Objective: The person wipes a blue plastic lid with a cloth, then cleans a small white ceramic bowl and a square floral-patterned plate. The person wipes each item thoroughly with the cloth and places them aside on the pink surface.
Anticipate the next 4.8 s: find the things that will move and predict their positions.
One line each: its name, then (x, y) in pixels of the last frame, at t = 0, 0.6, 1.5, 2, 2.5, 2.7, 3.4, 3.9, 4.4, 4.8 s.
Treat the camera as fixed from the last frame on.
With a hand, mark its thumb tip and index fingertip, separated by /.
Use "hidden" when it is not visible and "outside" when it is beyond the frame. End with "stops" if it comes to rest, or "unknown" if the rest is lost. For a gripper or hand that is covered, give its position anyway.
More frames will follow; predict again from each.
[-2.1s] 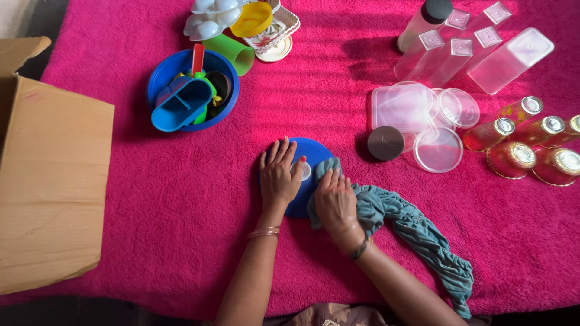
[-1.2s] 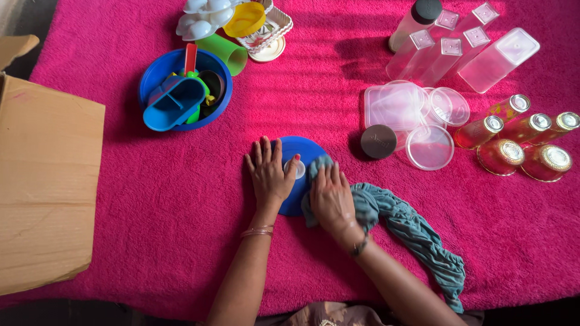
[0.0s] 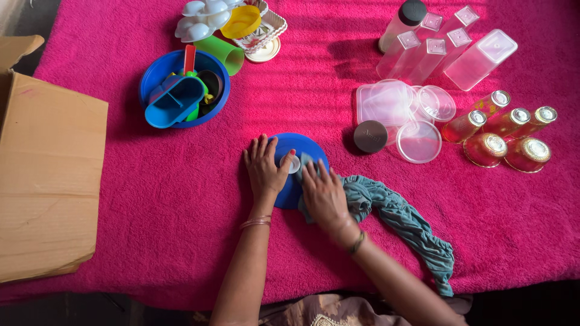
blue plastic lid with white knob: (290, 170) (290, 170) (290, 170) (287, 171) (291, 161) (263, 158) (280, 167) (279, 169) stops
teal cloth: (386, 201) (386, 199) (388, 199) (383, 201) (392, 211) (389, 209) (369, 193) (367, 193) (375, 195) (375, 195)
left hand: (293, 151)/(273, 137) (294, 152)/(273, 138) (295, 152)/(275, 138) (305, 174)/(290, 141) (295, 160)/(280, 136) (283, 159)/(274, 142) (283, 178)/(280, 165) (280, 174)/(274, 152) (286, 171)/(276, 150) (282, 175)/(273, 157)
right hand: (304, 189)/(304, 168) (306, 161)/(306, 146) (315, 190)/(319, 172) (309, 159)/(312, 145) (355, 181)/(348, 173) (357, 172)/(355, 160) (266, 210)/(258, 193) (253, 181)/(248, 153) (285, 166)/(298, 140) (287, 198)/(298, 176)

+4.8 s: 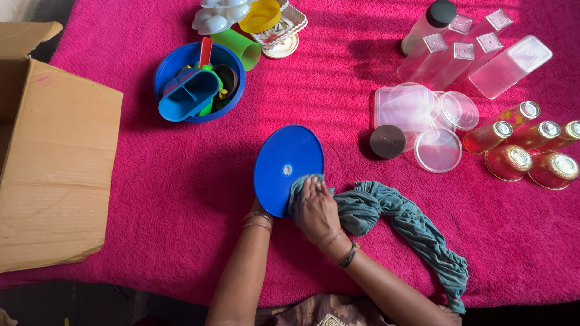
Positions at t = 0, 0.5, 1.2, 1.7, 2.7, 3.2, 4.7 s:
teal cloth: (390, 202) (382, 202) (375, 195) (355, 224) (377, 200) (377, 200) (386, 201)
right hand: (299, 199)/(311, 177) (302, 192)/(290, 186) (354, 217)/(357, 211) (377, 197)/(382, 199) (276, 209)/(271, 195) (282, 214)/(276, 204) (298, 182)/(301, 175)

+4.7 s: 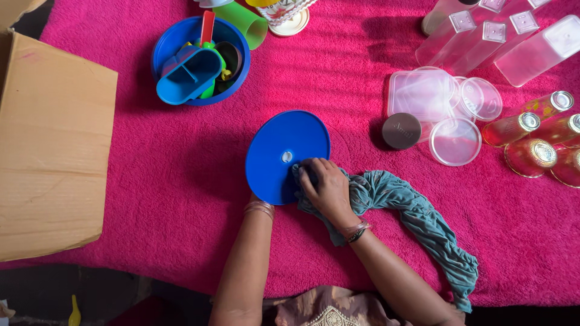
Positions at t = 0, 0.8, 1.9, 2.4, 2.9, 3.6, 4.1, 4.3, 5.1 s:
blue plastic lid with white knob: (287, 158) (287, 156) (286, 153) (288, 160) (288, 158) (282, 149) (289, 144) (291, 148) (297, 150)
teal cloth: (394, 194) (395, 194) (383, 192) (395, 194) (388, 193) (398, 196) (382, 190) (387, 191) (399, 205)
left hand: (293, 163)/(291, 152) (291, 162)/(290, 150) (290, 161)/(289, 148) (295, 158)/(290, 143) (287, 163)/(282, 148) (211, 131)/(232, 110) (253, 129)/(250, 116) (257, 128)/(253, 116) (263, 127)/(263, 112)
right hand: (302, 171)/(305, 163) (304, 172)/(303, 162) (271, 192)/(261, 180) (316, 164)/(324, 155) (279, 143)/(280, 131) (317, 163)/(321, 153) (274, 184)/(264, 173) (283, 135)/(280, 123) (327, 179)/(314, 174)

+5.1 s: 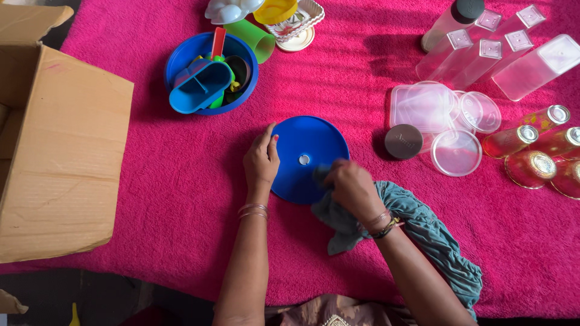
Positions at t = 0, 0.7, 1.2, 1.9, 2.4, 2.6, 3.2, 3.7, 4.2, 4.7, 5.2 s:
blue plastic lid with white knob: (306, 159) (306, 158) (300, 136) (387, 80) stops
teal cloth: (408, 214) (403, 203) (416, 210) (403, 221) (401, 216) (403, 211) (404, 200) stops
square floral-patterned plate: (298, 18) (298, 18) (298, 18) (298, 18) (298, 18) (298, 18) (296, 20) (300, 82) (248, 150) (219, 154) (223, 154)
small round white lid: (295, 38) (295, 38) (295, 38) (295, 38) (295, 38) (295, 38) (291, 38) (293, 118) (271, 163) (257, 172) (294, 163)
left hand: (273, 137)/(274, 122) (286, 139)/(273, 125) (272, 132)/(258, 128) (400, 105)/(416, 90) (404, 98)/(400, 80) (355, 64)/(348, 49) (296, 47)/(292, 32) (298, 110)/(299, 103) (252, 179)/(252, 168) (232, 183)/(232, 170) (290, 168)/(285, 166)
right hand: (336, 187)/(323, 183) (310, 205)/(305, 199) (332, 187)/(330, 179) (330, 173)/(322, 166) (329, 170)/(322, 164) (335, 163)/(327, 163) (342, 154)/(329, 155) (344, 153)/(330, 153) (343, 161)/(332, 160) (339, 162)/(329, 163) (345, 160)/(343, 152)

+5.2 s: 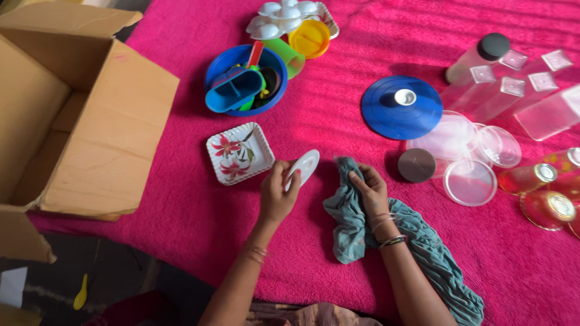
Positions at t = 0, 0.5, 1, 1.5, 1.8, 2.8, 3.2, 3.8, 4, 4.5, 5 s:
small round white lid: (303, 169) (325, 177) (323, 175) (323, 177) (327, 176) (328, 177) (332, 174) (330, 173) (332, 174) (333, 174) (337, 176)
left hand: (299, 173)/(294, 171) (315, 165)/(327, 162) (310, 167)/(322, 166) (312, 172)/(309, 163) (310, 174)/(309, 162) (312, 175)/(313, 160) (317, 172)/(319, 157) (317, 172)/(317, 157) (318, 173)/(318, 157) (317, 174)/(320, 158) (316, 177)/(323, 159)
right hand: (352, 174)/(352, 166) (332, 185)/(330, 171) (330, 182)/(329, 171) (333, 183)/(329, 172) (320, 186)/(318, 176) (333, 190)/(330, 179) (327, 191)/(330, 183) (328, 193)/(330, 179) (328, 193)/(329, 179) (331, 179)/(334, 164) (326, 179)/(321, 166)

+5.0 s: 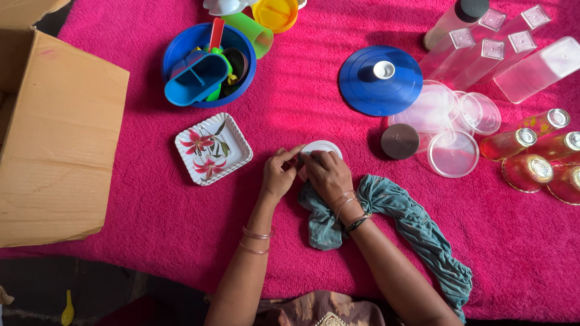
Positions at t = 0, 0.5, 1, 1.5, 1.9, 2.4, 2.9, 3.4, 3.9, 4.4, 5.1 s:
left hand: (299, 163)/(304, 144) (302, 161)/(302, 144) (298, 157)/(299, 144) (297, 157)/(301, 147) (296, 157)/(299, 150) (296, 156)/(298, 148) (301, 172)/(301, 148) (306, 171)/(300, 146) (306, 175)/(301, 146) stops
right hand: (309, 166)/(302, 153) (330, 160)/(334, 156) (308, 183)/(313, 183) (319, 159)/(315, 149) (318, 184)/(306, 180) (323, 169)/(318, 158) (314, 173)/(306, 162) (330, 176)/(335, 174) (323, 161)/(322, 154) (311, 174)/(305, 167) (330, 161)/(334, 161)

